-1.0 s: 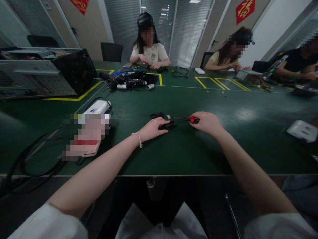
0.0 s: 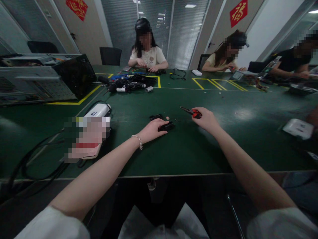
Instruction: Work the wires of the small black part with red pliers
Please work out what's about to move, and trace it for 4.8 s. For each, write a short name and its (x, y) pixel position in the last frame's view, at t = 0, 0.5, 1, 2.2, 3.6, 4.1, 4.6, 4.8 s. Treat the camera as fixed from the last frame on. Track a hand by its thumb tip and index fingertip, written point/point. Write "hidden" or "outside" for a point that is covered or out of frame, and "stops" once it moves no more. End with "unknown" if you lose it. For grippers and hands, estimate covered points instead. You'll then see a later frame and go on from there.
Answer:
red-handled pliers: (194, 113) (193, 114) (192, 115) (191, 115) (192, 116) (190, 117) stops
small black wired part: (166, 127) (167, 127) (167, 127) (168, 123) (169, 117) stops
small black wired part: (157, 117) (157, 117) (157, 117) (157, 117) (156, 118) (155, 118) (160, 126) (163, 127)
left hand: (167, 132)/(169, 123) (170, 135)/(170, 119) (166, 133)/(165, 130) (167, 130)/(165, 131) (159, 122)/(154, 110) (157, 122)/(155, 112) (161, 130)/(162, 121) (163, 132)/(164, 123)
right hand: (193, 117)/(192, 111) (193, 117)/(193, 113) (193, 118)/(193, 114) (193, 118)/(192, 114) (192, 119)/(191, 116) (191, 120)/(190, 117) stops

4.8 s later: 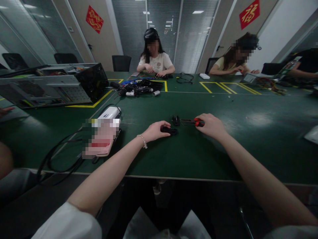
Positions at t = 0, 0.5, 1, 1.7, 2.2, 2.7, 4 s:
red-handled pliers: (196, 122) (195, 122) (195, 123) (193, 125) (193, 126) (192, 126) (190, 127)
left hand: (169, 135)/(171, 126) (164, 128)/(165, 127) (169, 131)/(167, 131) (170, 129)/(169, 129) (170, 129)/(168, 130) stops
right hand: (198, 125)/(196, 122) (197, 126)/(195, 122) (197, 126)/(195, 122) (195, 128)/(192, 124) (195, 129)/(191, 125) stops

